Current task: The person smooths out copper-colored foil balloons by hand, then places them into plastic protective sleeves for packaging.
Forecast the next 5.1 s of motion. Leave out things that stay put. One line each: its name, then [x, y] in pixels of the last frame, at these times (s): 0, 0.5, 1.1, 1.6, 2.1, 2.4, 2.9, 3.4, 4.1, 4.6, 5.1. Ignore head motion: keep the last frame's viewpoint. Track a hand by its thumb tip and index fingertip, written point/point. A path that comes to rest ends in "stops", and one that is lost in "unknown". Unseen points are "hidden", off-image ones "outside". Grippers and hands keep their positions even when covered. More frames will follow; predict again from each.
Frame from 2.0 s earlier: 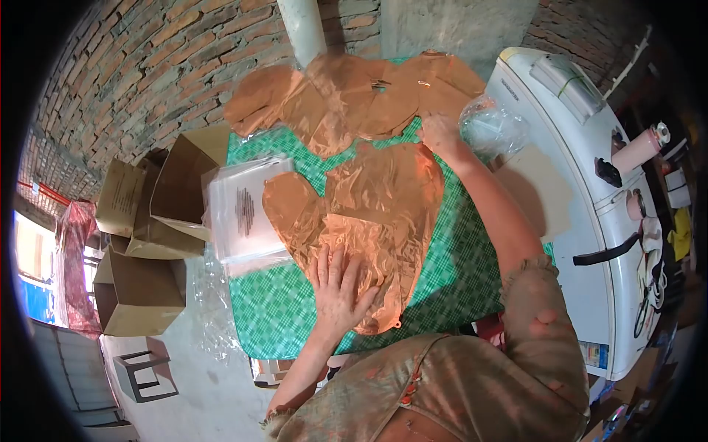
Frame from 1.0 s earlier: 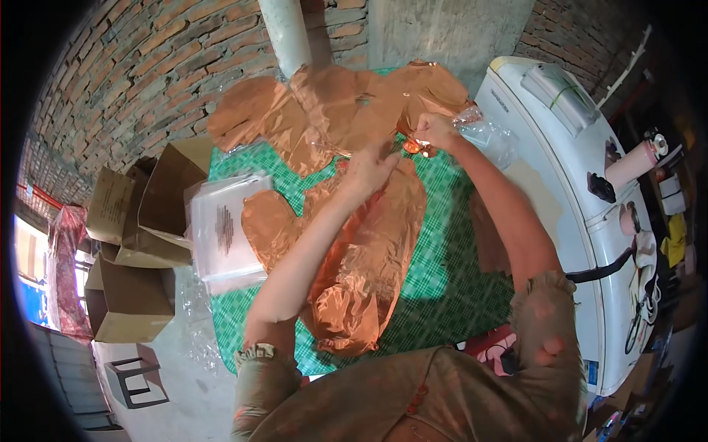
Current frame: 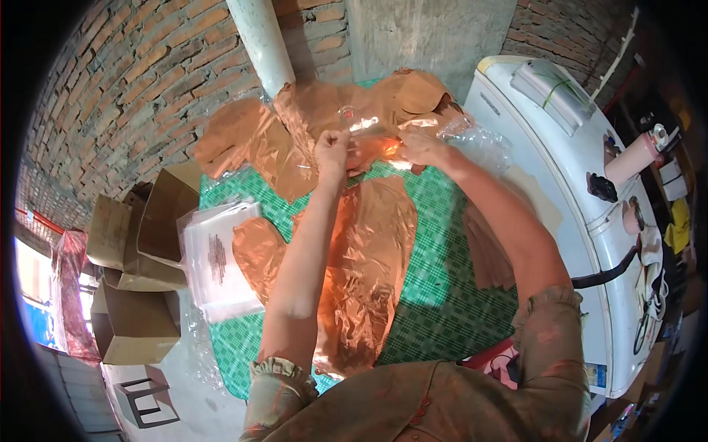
copper foil balloon with valve tab: [365, 127] [339, 119] [310, 125] [261, 173] [274, 243] [319, 271] [339, 302] [346, 307] [343, 300] [339, 301] [366, 272]
left hand: [346, 128]/[343, 134] [287, 123]/[288, 128] [183, 132]/[190, 121] [131, 198]/[140, 182] [98, 328]/[144, 321] [220, 363]/[218, 322] [288, 374]/[287, 370] [314, 391]/[327, 400] [331, 386]/[335, 398] [340, 387]/[343, 401] [319, 383]/[308, 380]
right hand: [397, 154]/[399, 136] [400, 129]/[400, 113] [395, 129]/[397, 101] [344, 164]/[328, 120] [358, 166]/[350, 162] [359, 153]/[354, 150] [356, 169]/[372, 166] [354, 194]/[361, 192] [321, 195]/[327, 188] stops

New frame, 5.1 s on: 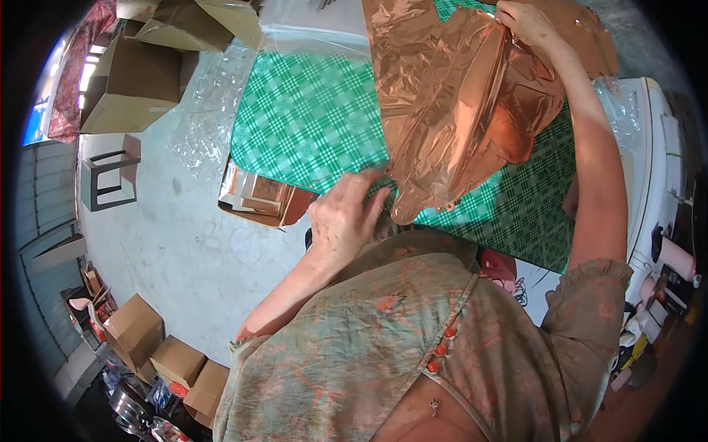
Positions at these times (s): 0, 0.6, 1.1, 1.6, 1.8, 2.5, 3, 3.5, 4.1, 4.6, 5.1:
copper foil balloon with valve tab: [473, 110] [470, 111] [476, 103] [479, 100] [478, 98] [478, 97] [474, 99] [475, 102] [487, 107] stops
left hand: [386, 190]/[377, 178] [387, 182]/[383, 167] [387, 178]/[389, 163] [389, 181]/[389, 167] [388, 181]/[388, 167] [387, 182]/[389, 170] [387, 181]/[388, 171] [387, 181]/[388, 171] [413, 161]/[416, 120] [465, 153]/[459, 89] [462, 152]/[457, 95]
right hand: [495, 12]/[505, 19] [489, 13]/[499, 18] [491, 14]/[495, 14] [489, 8]/[495, 12] [486, 5]/[494, 9] [484, 10]/[485, 5] [467, 89]/[469, 56] [438, 113]/[444, 71] [437, 111]/[443, 70] [443, 108]/[451, 70] [537, 76]/[549, 59]

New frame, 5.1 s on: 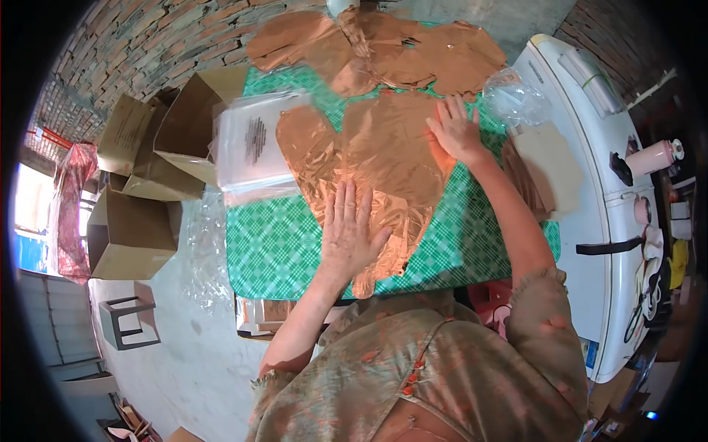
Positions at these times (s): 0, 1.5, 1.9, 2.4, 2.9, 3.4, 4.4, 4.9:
copper foil balloon with side lobe: [326, 166] [339, 179] [366, 167] [367, 169] [368, 168] [377, 167] [386, 178] [386, 178]
left hand: [389, 227]/[366, 188] [326, 168]/[323, 162] [360, 170]/[361, 140] [350, 163]/[342, 140] [367, 163]/[356, 134] [372, 166]/[361, 139] [386, 154]/[378, 126] [390, 159]/[385, 132]
right hand: [430, 126]/[434, 105] [373, 182]/[364, 155] [373, 183]/[369, 160] [377, 182]/[373, 157] [371, 184]/[366, 153] [409, 125]/[418, 105] [387, 149]/[385, 121] [443, 116]/[454, 102]

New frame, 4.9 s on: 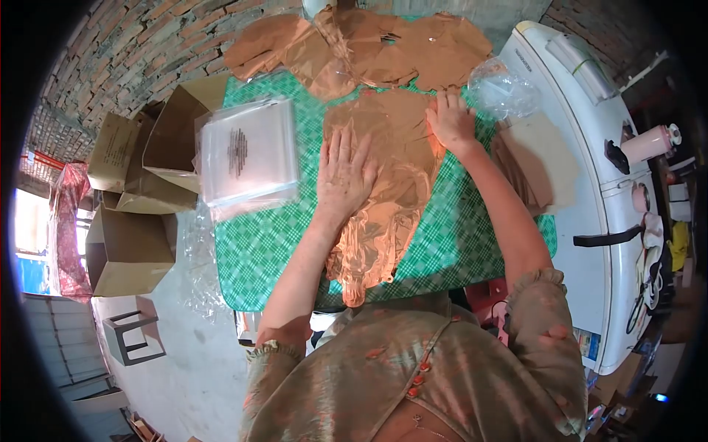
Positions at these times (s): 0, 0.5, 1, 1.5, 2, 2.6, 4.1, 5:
copper foil balloon with side lobe: [371, 182] [371, 182] [365, 193] [368, 196] [362, 199] [362, 204] [356, 197] [357, 195]
copper foil balloon with valve tab: [383, 188] [383, 187] [368, 198] [370, 200] [365, 204] [364, 209] [357, 202] [359, 200]
left hand: [373, 162]/[366, 135] [373, 162]/[367, 136] [372, 166]/[365, 136] [367, 170]/[356, 148] [373, 169]/[369, 139] [365, 165]/[358, 153] [357, 158]/[346, 138] [393, 165]/[394, 141]
right hand: [427, 113]/[438, 97] [418, 108]/[427, 108] [364, 98]/[371, 104] [412, 177]/[408, 152] [390, 187]/[389, 153] [402, 190]/[407, 155] [382, 199]/[380, 165] [381, 200]/[385, 178]

